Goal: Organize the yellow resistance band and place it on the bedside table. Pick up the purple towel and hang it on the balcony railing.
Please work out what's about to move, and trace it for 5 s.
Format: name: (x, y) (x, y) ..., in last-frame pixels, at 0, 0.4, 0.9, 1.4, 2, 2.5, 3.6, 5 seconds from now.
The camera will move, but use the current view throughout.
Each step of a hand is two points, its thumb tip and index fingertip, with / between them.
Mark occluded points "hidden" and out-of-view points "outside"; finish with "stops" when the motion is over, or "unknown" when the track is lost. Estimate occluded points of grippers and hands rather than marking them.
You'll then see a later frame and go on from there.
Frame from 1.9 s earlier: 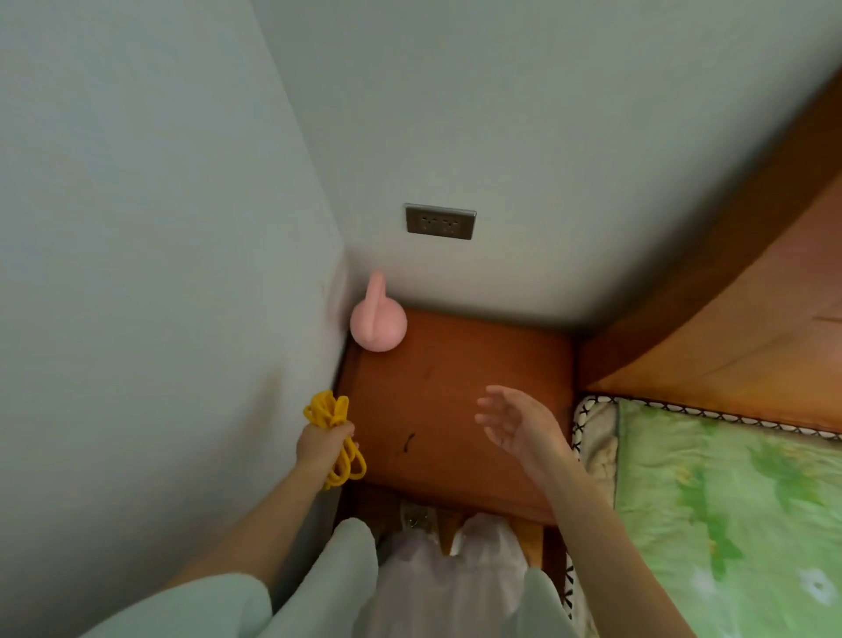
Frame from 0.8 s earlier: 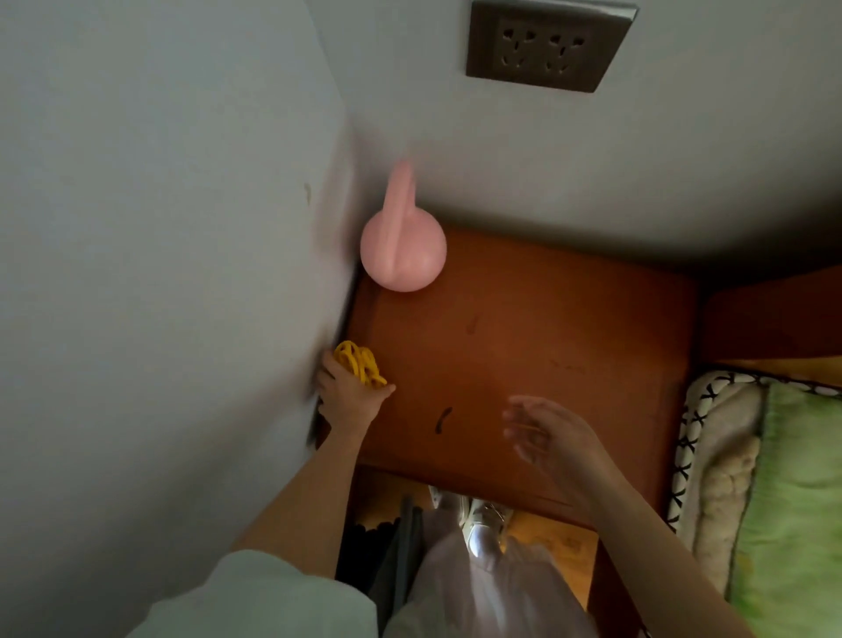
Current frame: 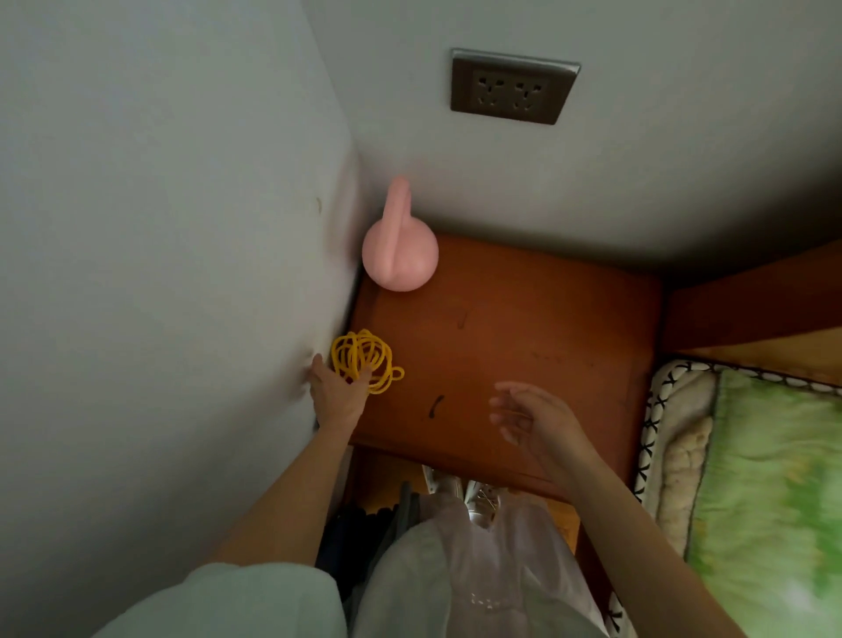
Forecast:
left hand: (370, 365)/(316, 356) (380, 426)/(385, 408) outside unknown
right hand: (510, 393)/(492, 388) (587, 420)/(558, 412) outside unknown

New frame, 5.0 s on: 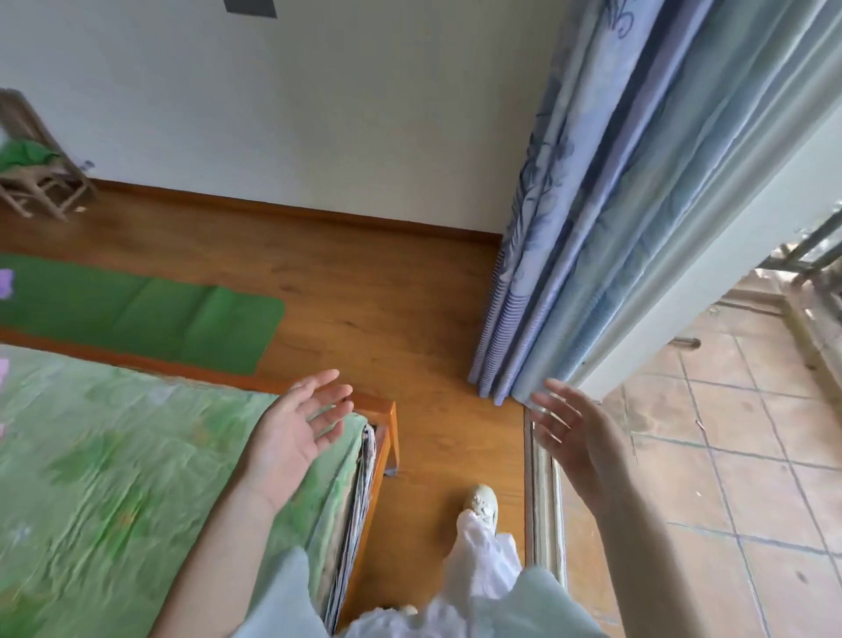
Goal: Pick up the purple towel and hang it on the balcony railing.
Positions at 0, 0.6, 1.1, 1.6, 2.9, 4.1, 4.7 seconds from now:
left hand: (317, 381)/(339, 371) (368, 248)/(378, 232) (307, 200)/(313, 191) (242, 137)/(246, 129) (113, 60)/(111, 51) outside outside
right hand: (555, 388)/(540, 382) (501, 191)/(490, 189) (414, 138)/(403, 140) (336, 92)/(328, 94) (165, 28)/(157, 30) (27, 3)/(21, 7) outside

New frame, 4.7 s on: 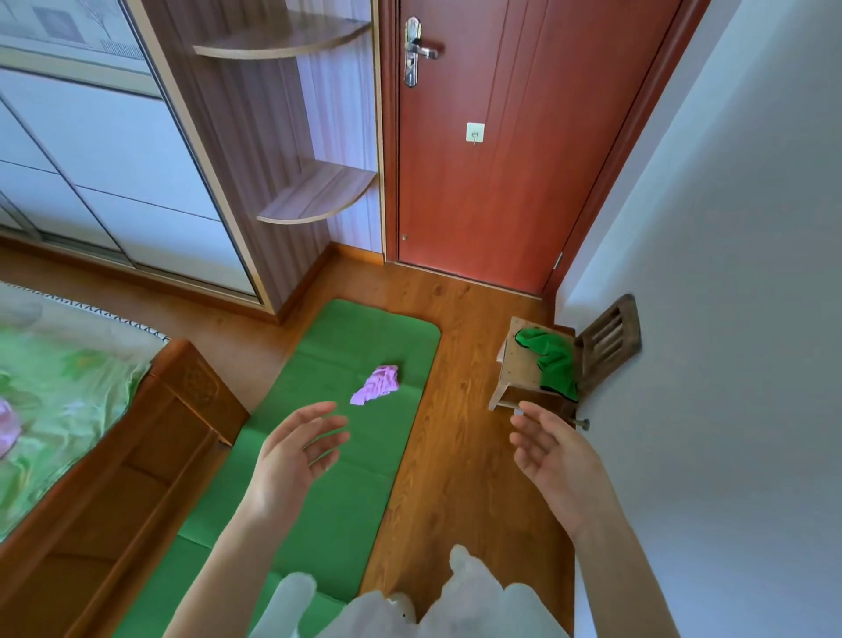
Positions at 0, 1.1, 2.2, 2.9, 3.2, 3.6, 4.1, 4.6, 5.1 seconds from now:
purple towel: (376, 384) (376, 384) (376, 384) (376, 384) (376, 384) (378, 387) (379, 385) (408, 385) (448, 374)
left hand: (321, 419)/(337, 406) (380, 296)/(382, 282) (366, 322)/(369, 311) (361, 392)/(361, 387) (360, 396)/(360, 390) (378, 400)/(364, 387) (376, 397)/(371, 387) (404, 392)/(398, 384) (444, 384)/(439, 375)
right hand: (539, 413)/(517, 404) (491, 225)/(481, 227) (411, 266)/(404, 266) (398, 355)/(393, 354) (393, 361)/(388, 361) (386, 385)/(376, 373) (388, 386)/(375, 380) (412, 380)/(404, 381) (452, 372)/(444, 373)

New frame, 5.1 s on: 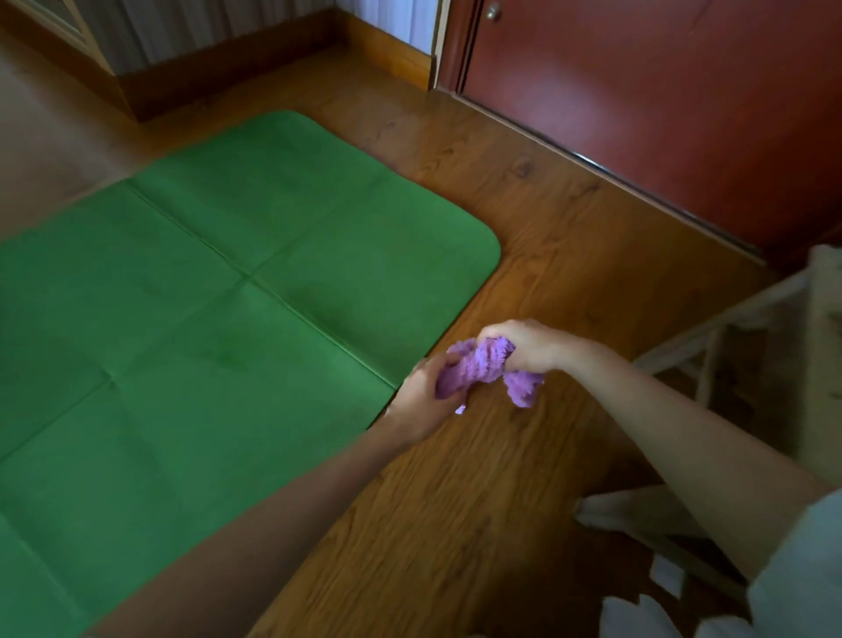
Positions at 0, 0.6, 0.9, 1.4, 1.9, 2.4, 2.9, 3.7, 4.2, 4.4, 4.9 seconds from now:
purple towel: (487, 367) (466, 409) (399, 439) stops
green and blue foldable yoga mat: (178, 355) (178, 355) (178, 355) (178, 355) (178, 355) outside outside outside outside outside outside
left hand: (462, 392)/(458, 360) (416, 416)/(439, 384) (307, 391)/(331, 357) (147, 626)/(130, 562) outside/(127, 608) outside/(129, 611) outside outside outside outside outside
right hand: (501, 365)/(476, 358) (489, 414)/(464, 384) (368, 346)/(340, 331) (208, 487)/(142, 490) (232, 606)/(201, 551) (225, 571)/(212, 571) (151, 507)/(142, 510) (41, 501)/(47, 492) outside outside outside

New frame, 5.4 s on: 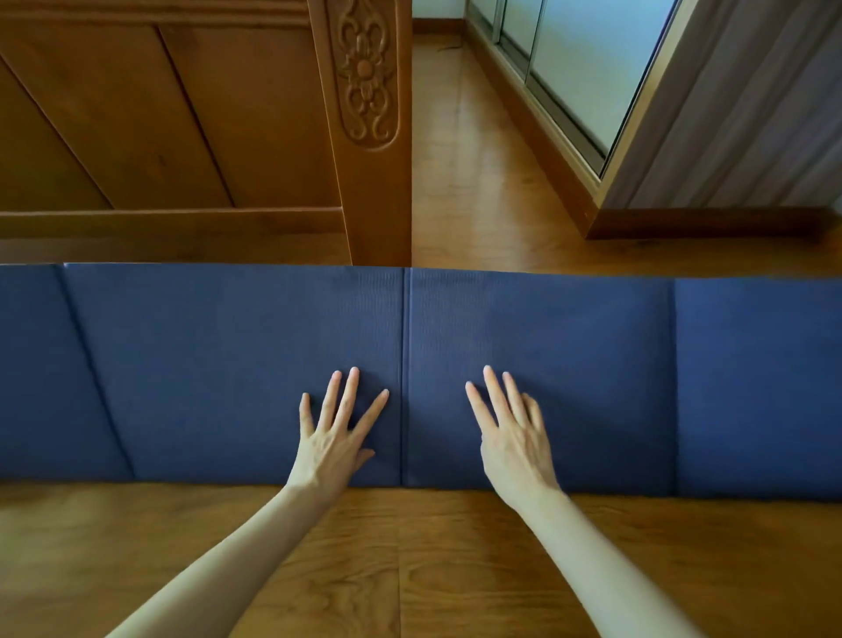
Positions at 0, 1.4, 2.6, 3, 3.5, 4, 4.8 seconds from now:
green and blue foldable yoga mat: (403, 379) (406, 405) (406, 405) (406, 405) (406, 405) (482, 426) (395, 411)
left hand: (366, 461)/(379, 382) (373, 508)/(379, 443) (422, 529)/(444, 473) (564, 522)/(579, 466) (574, 514)/(558, 503) (572, 510)/(559, 475) (364, 432)/(364, 387)
right hand: (496, 454)/(478, 387) (464, 468)/(465, 425) (707, 541)/(740, 524) (721, 526)/(782, 534) (723, 516)/(757, 534) (729, 504)/(760, 499) (665, 547)/(654, 510)

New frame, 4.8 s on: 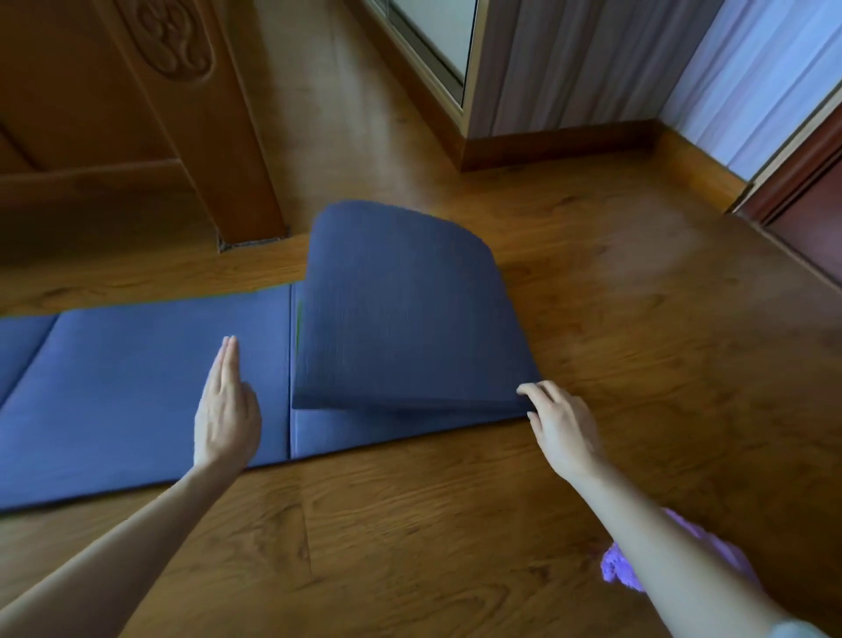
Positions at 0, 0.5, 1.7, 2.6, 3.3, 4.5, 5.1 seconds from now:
green and blue foldable yoga mat: (289, 366) (260, 368) (255, 374) (267, 373) (261, 371) (300, 388) (352, 402)
left hand: (241, 385)/(233, 341) (286, 373)/(289, 363) (303, 431)/(275, 398) (380, 457)/(362, 395) (369, 441)/(334, 374) (430, 417)/(428, 369) (476, 480)/(471, 413)
right hand: (533, 422)/(521, 394) (524, 427)/(513, 397) (439, 419)/(435, 382) (467, 406)/(470, 368) (497, 324)/(518, 321) (557, 289)/(581, 278) (607, 344)/(674, 327)

